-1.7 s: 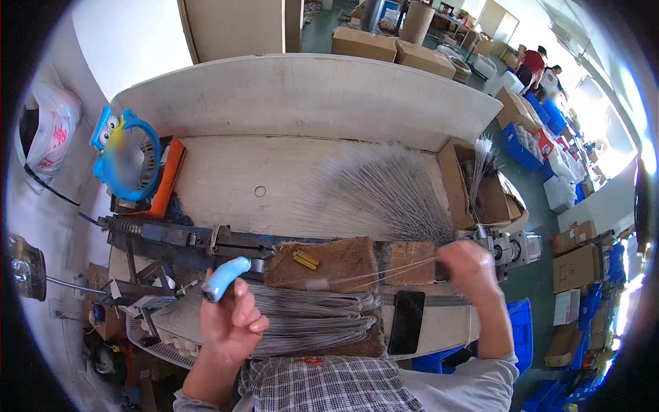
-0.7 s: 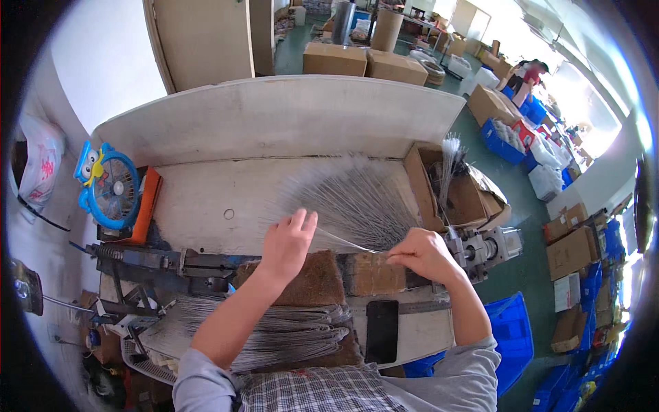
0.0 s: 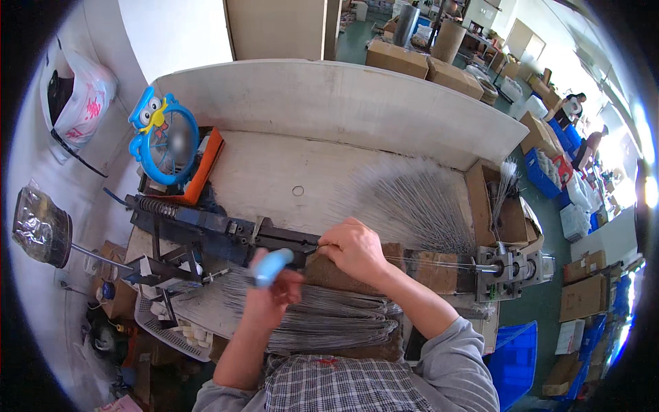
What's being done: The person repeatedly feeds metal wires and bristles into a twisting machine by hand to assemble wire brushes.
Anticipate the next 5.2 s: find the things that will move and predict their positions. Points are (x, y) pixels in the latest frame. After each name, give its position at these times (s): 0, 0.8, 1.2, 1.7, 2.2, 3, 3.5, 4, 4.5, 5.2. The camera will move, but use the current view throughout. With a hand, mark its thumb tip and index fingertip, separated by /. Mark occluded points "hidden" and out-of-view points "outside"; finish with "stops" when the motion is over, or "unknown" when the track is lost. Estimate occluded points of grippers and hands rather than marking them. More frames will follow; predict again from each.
blue lever handle: (272, 266) (313, 272) (317, 277) stops
small yellow bristle clamp: hidden (334, 259) (342, 277) (369, 257) (387, 262) (337, 251) (331, 247) (336, 247) stops
tuft of white bristles: hidden hidden (205, 280) (258, 280) (379, 253) (319, 248) (336, 247) (329, 250) stops
left hand: (266, 256)/(295, 278) (318, 275)/(309, 270) (211, 278)/(220, 280) (258, 285)/(263, 285) (365, 258)/(369, 257) (326, 250)/(341, 258) (328, 256)/(331, 255) (325, 255)/(337, 249) (327, 253)/(338, 253) (316, 253)/(333, 250)
right hand: (322, 250)/(324, 244) (340, 264)/(341, 251) (345, 281)/(345, 270) (379, 261)/(375, 247) (398, 264)/(395, 254) (346, 248)/(346, 245) (344, 261)/(342, 245) (338, 282)/(334, 265) (344, 267)/(339, 248) (337, 274)/(333, 257)

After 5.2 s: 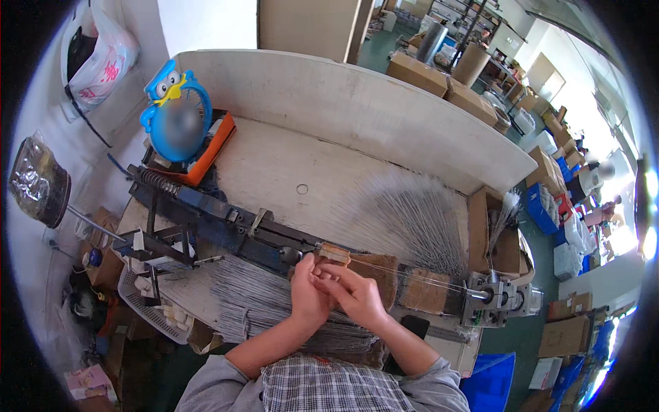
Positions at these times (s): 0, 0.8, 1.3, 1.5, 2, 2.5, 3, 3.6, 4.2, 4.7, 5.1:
blue lever handle: (315, 278) (315, 278) (315, 278) (315, 278) (315, 278) (315, 278) (315, 278) (287, 269) (287, 275) stops
folded metal brush wire: (395, 271) (395, 271) (395, 271) (395, 271) (395, 271) (395, 271) (395, 271) (402, 272) (414, 244) hidden hidden
folded metal brush wire: hidden hidden hidden hidden hidden (311, 297) (347, 304) (368, 295) (379, 292) (412, 290) (385, 282)
tuft of white bristles: (327, 255) (329, 255) (327, 255) (327, 253) (351, 256) (351, 256) (351, 256) (366, 258) hidden hidden hidden
left hand: (312, 255)/(329, 253) (323, 258)/(329, 255) (307, 253)/(328, 251) (297, 254)/(324, 251) (316, 266)/(326, 262) (132, 275)/(141, 281) (212, 286)/(220, 283) (297, 250)/(308, 267) (384, 296)/(398, 304) (412, 282)/(404, 300) (376, 292)/(372, 310)
right hand: (330, 278)/(329, 261) (340, 275)/(341, 256) (339, 283)/(338, 265) (363, 274)/(363, 261) (366, 300)/(366, 289) (373, 309)/(374, 305) (407, 316)/(406, 311) (434, 295)/(431, 286) (460, 270)/(460, 266) (461, 293)/(464, 286) (389, 286)/(389, 276)

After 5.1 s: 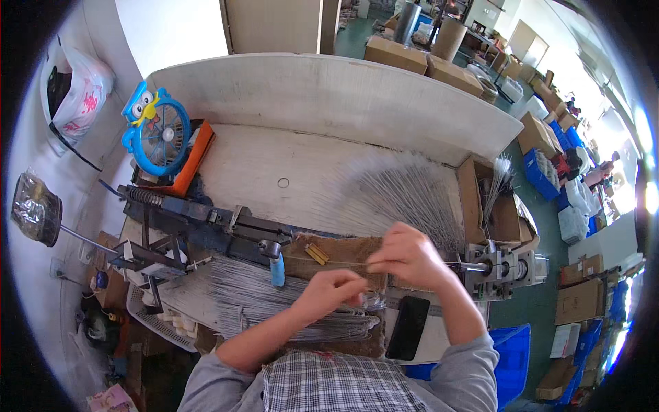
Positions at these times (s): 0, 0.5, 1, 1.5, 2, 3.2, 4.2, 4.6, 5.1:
blue lever handle: (277, 269) (316, 271) (294, 267) stops
small yellow bristle clamp: (316, 253) (316, 253) (316, 253) (322, 264) (323, 278) (326, 226) (312, 239) (319, 240) (320, 242)
tuft of white bristles: hidden hidden hidden hidden (200, 268) (312, 237) (309, 241) (317, 243) (318, 244)
left hand: (364, 275)/(363, 295) (283, 247)/(301, 268) (310, 268)/(305, 265) (210, 264)/(218, 267) (199, 269)/(204, 270) (311, 244)/(318, 247) (309, 246)/(314, 243) (316, 248)/(319, 243) (303, 249)/(319, 246)
right hand: (376, 268)/(375, 258) (309, 241)/(310, 236) (333, 268)/(331, 257) (326, 271)/(332, 263) (335, 278)/(336, 266) (339, 235)/(340, 225) (324, 255)/(320, 239) (336, 257)/(332, 245) (324, 268)/(320, 249)

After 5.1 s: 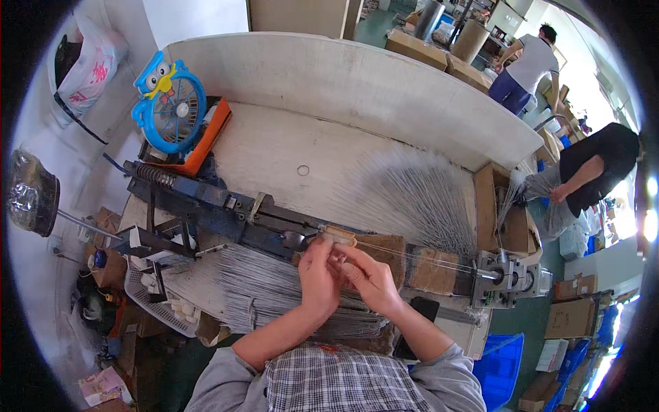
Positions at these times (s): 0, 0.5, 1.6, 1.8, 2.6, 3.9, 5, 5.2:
blue lever handle: (312, 264) (312, 264) (312, 264) (312, 264) (312, 264) (312, 264) (326, 259) (330, 266)
folded metal brush wire: hidden hidden hidden hidden hidden (318, 286) (345, 281) (350, 286)
tuft of white bristles: (336, 238) (336, 237) (332, 237) (333, 238) (336, 237) (374, 240) stops
left hand: (323, 242)/(339, 240) (339, 244)/(338, 236) (332, 241)/(339, 237) (323, 241)/(334, 238) (336, 242)/(337, 236) (203, 266)/(207, 261) (339, 263)/(334, 261) (329, 246)/(341, 259)
right hand: (344, 264)/(341, 244) (348, 260)/(352, 233) (343, 259)/(345, 231) (347, 263)/(347, 238) (344, 258)/(347, 232) (369, 302)/(370, 295) (405, 301)/(402, 293) (413, 302)/(414, 296)

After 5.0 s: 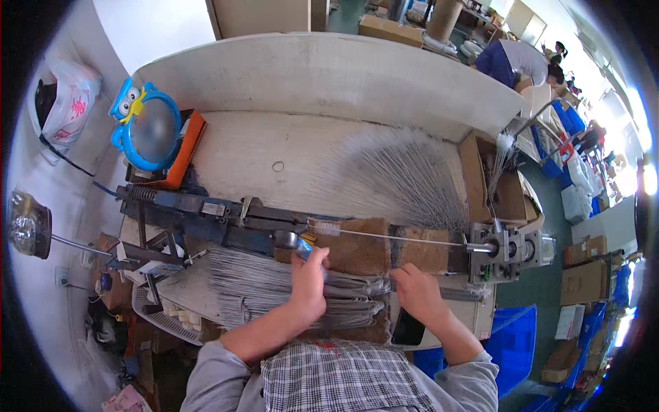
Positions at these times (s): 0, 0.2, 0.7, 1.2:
blue lever handle: (308, 252) (301, 259) (257, 247) (257, 247)
folded metal brush wire: (391, 237) (391, 237) (420, 195) hidden
folded metal brush wire: (335, 273) (339, 277) (403, 227) (395, 232)
tuft of white bristles: (326, 228) (326, 228) (369, 169) hidden
left hand: (322, 255)/(318, 253) (302, 238)/(315, 250) (360, 253)/(363, 246) (356, 226)/(361, 212)
right hand: (398, 287)/(393, 279) (406, 286)/(406, 281) (474, 224)/(470, 216) (437, 244)/(437, 236)

